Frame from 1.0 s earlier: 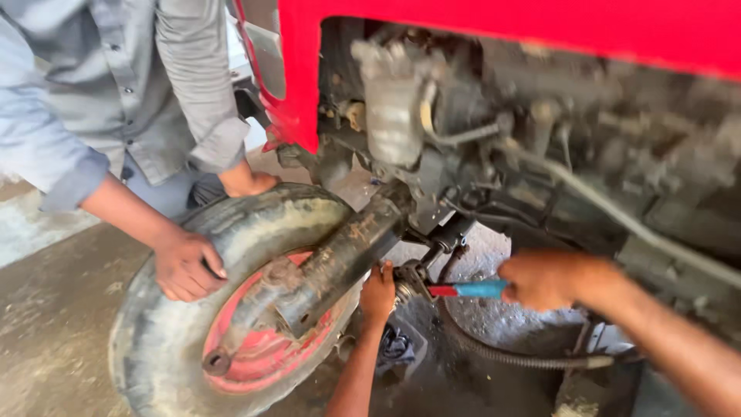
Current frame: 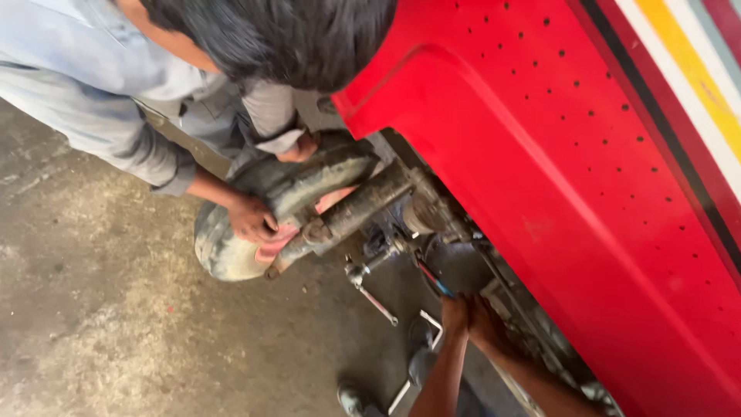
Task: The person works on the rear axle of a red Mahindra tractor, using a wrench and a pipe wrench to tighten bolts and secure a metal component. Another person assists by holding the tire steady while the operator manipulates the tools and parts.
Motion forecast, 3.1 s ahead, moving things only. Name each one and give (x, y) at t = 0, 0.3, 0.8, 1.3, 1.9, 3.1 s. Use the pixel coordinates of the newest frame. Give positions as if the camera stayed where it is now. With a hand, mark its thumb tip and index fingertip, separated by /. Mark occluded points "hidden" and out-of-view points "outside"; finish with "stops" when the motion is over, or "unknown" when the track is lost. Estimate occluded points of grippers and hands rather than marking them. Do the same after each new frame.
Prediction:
left hand: (457, 285)/(449, 290) (460, 291)/(452, 301) (460, 292)/(451, 304) (456, 283)/(441, 284) (432, 257)/(439, 266) (449, 269)/(456, 278)
right hand: (457, 300)/(457, 290) (457, 312)/(461, 304) (458, 312)/(461, 293) (459, 306)/(457, 287) (446, 286)/(449, 283) (457, 272)/(462, 271)

